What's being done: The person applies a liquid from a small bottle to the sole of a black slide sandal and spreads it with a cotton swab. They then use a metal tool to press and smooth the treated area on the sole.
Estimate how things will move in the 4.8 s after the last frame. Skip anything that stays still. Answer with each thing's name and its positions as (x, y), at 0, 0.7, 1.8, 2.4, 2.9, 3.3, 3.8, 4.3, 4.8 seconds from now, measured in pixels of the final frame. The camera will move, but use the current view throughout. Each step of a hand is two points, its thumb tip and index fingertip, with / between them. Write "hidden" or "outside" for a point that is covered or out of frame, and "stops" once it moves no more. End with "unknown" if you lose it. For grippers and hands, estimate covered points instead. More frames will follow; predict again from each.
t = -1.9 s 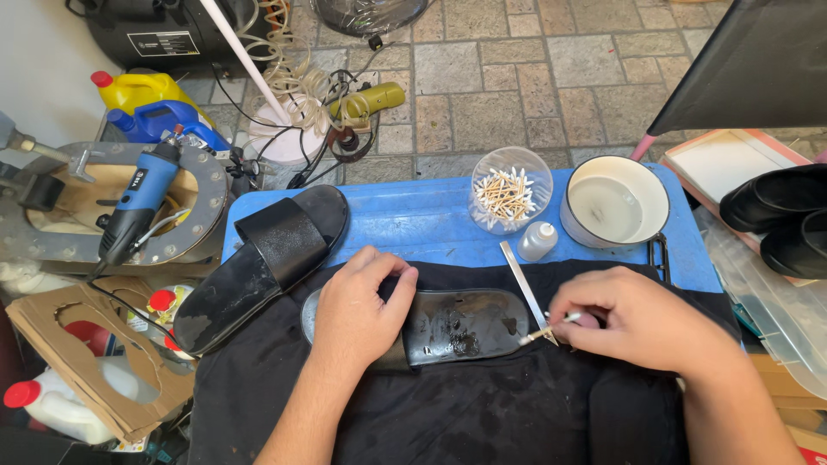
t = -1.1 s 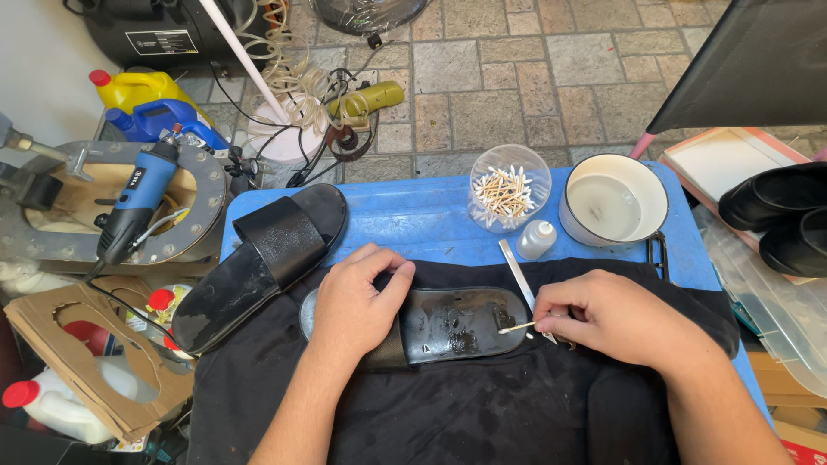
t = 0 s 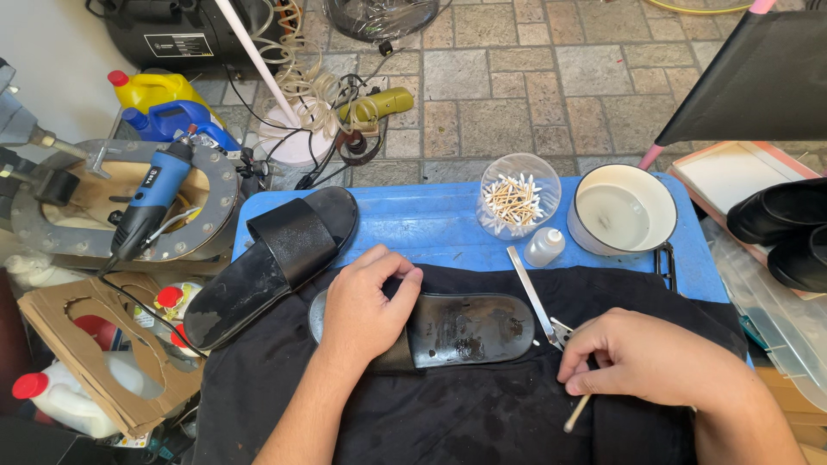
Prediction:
left hand: (417, 273)/(410, 275) (415, 273)/(407, 280) (420, 277)/(405, 284) (425, 282)/(408, 284) (424, 283)/(408, 285) (427, 281)/(410, 284) stops
right hand: (570, 393)/(569, 385) (508, 315)/(509, 302) (488, 321)/(517, 309) (506, 326)/(513, 320) (504, 325)/(515, 322) (505, 332)/(516, 326) (520, 338)/(519, 324) (514, 342)/(507, 321) (502, 334)/(498, 317)

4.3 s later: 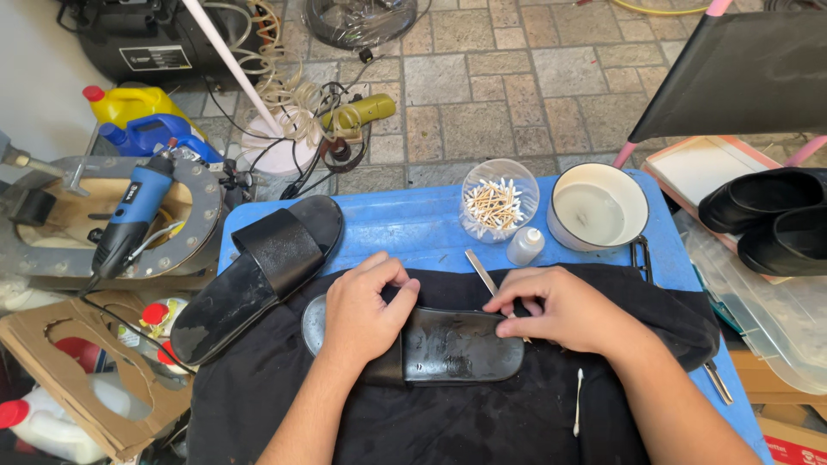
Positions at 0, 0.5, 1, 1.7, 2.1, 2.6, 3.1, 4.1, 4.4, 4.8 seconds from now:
left hand: (414, 284)/(398, 290) (419, 282)/(402, 288) (417, 281)/(402, 287) (418, 283)/(402, 287) (418, 282)/(402, 286) (417, 281)/(403, 285) (417, 280)/(401, 284) (493, 339)/(471, 311) (490, 317)/(482, 313) (492, 323)/(486, 309)
right hand: (501, 337)/(493, 317) (490, 330)/(485, 314) (489, 319)/(491, 313) (511, 332)/(491, 311) (499, 331)/(494, 314) (482, 325)/(492, 311) (467, 324)/(482, 307) (517, 314)/(502, 297) (512, 328)/(503, 312) (512, 328)/(503, 314)

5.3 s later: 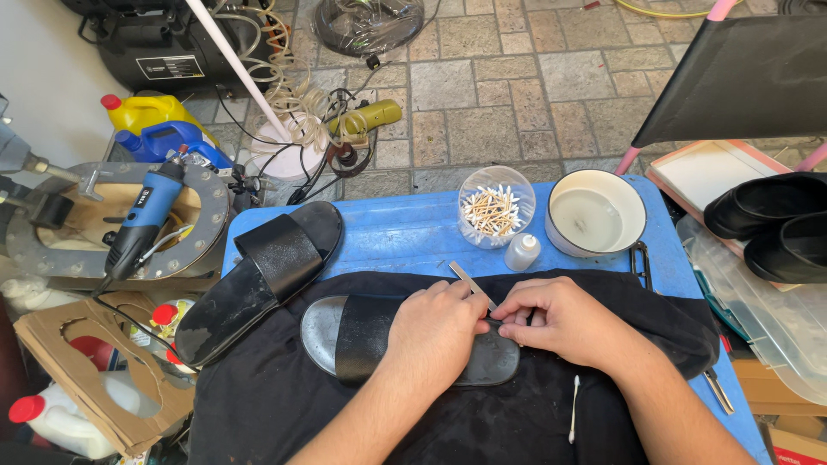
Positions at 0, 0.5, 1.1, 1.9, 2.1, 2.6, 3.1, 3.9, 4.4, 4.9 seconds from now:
left hand: (486, 326)/(477, 316) (472, 340)/(467, 314) (464, 330)/(462, 321) (426, 315)/(419, 307) (426, 316)/(421, 309) (422, 312)/(417, 309) stops
right hand: (504, 336)/(498, 322) (501, 334)/(497, 319) (490, 340)/(483, 316) (466, 336)/(472, 316) (473, 348)/(475, 320) (452, 333)/(480, 313) (447, 339)/(479, 315) (471, 352)/(478, 323) stops

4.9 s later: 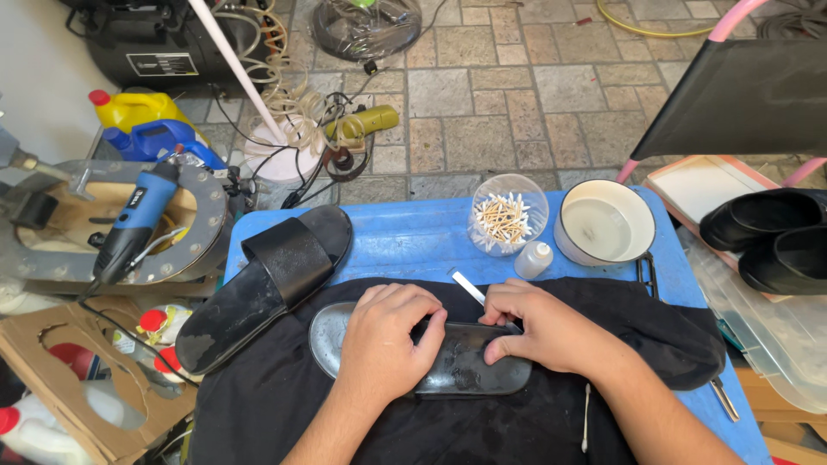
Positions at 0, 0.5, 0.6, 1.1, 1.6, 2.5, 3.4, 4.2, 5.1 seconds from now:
right hand: (487, 364)/(496, 330) (490, 364)/(497, 329) (486, 359)/(497, 327) (487, 368)/(501, 330) (485, 368)/(504, 331) (473, 367)/(499, 328) (453, 347)/(491, 324) (473, 365)/(484, 333) (457, 333)/(491, 327)

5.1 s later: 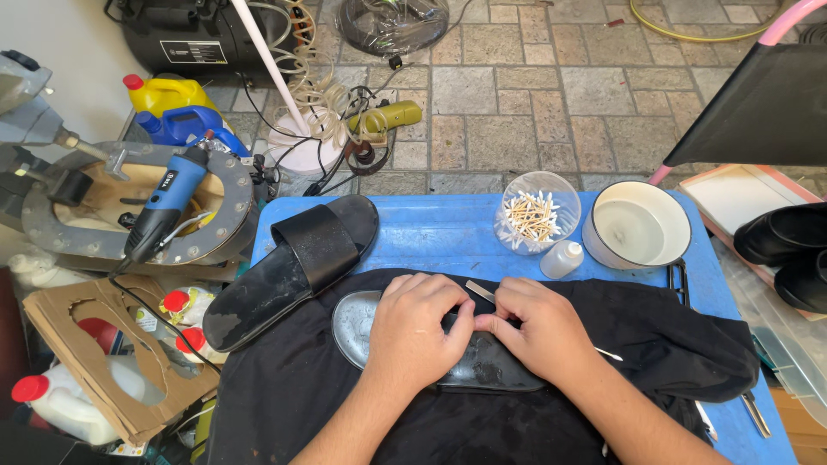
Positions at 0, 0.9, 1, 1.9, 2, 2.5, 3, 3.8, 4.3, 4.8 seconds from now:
flat metal tool: (485, 293) (485, 293) (485, 293) (543, 322) (542, 321) (544, 323) (545, 316) (580, 339) (589, 342) (589, 342)
left hand: (470, 308)/(460, 307) (499, 329)/(494, 322) (496, 327)/(498, 321) (506, 364)/(507, 320) (508, 356)/(505, 321) (509, 355)/(510, 325) (497, 348)/(507, 320) (496, 342)/(503, 320) (519, 340)/(499, 323) (511, 346)/(502, 325)
right hand: (478, 326)/(512, 321) (560, 330)/(578, 336) (563, 331)/(574, 331) (554, 336)/(564, 333) (553, 336)/(562, 332) (558, 347)/(549, 326) (561, 338)/(548, 315) (595, 350)/(590, 324) (590, 353)/(586, 334) (589, 354)/(571, 318)

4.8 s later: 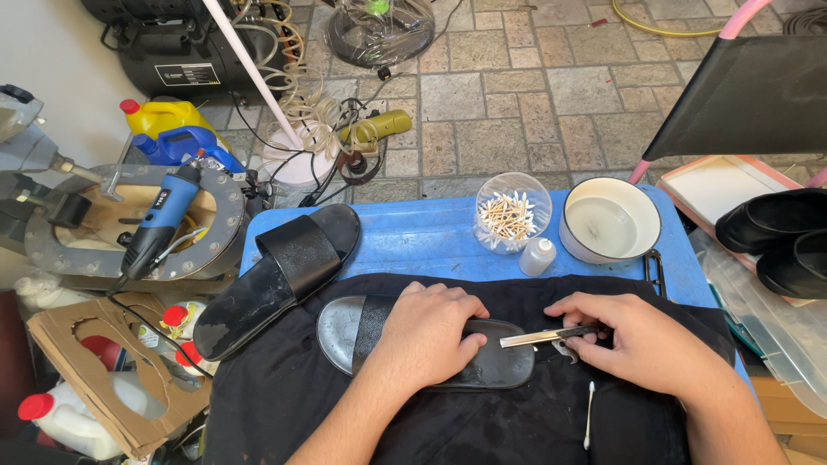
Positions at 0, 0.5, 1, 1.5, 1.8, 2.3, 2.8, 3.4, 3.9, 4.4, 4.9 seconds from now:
flat metal tool: (556, 335) (543, 337) (530, 339) (530, 338) (532, 337) (531, 338) (525, 339) stops
left hand: (486, 343)/(478, 323) (479, 337)/(479, 321) (441, 301)/(444, 297) stops
right hand: (563, 347)/(544, 312) (554, 351)/(536, 332) (539, 344)/(527, 334) (536, 350)/(520, 329) stops

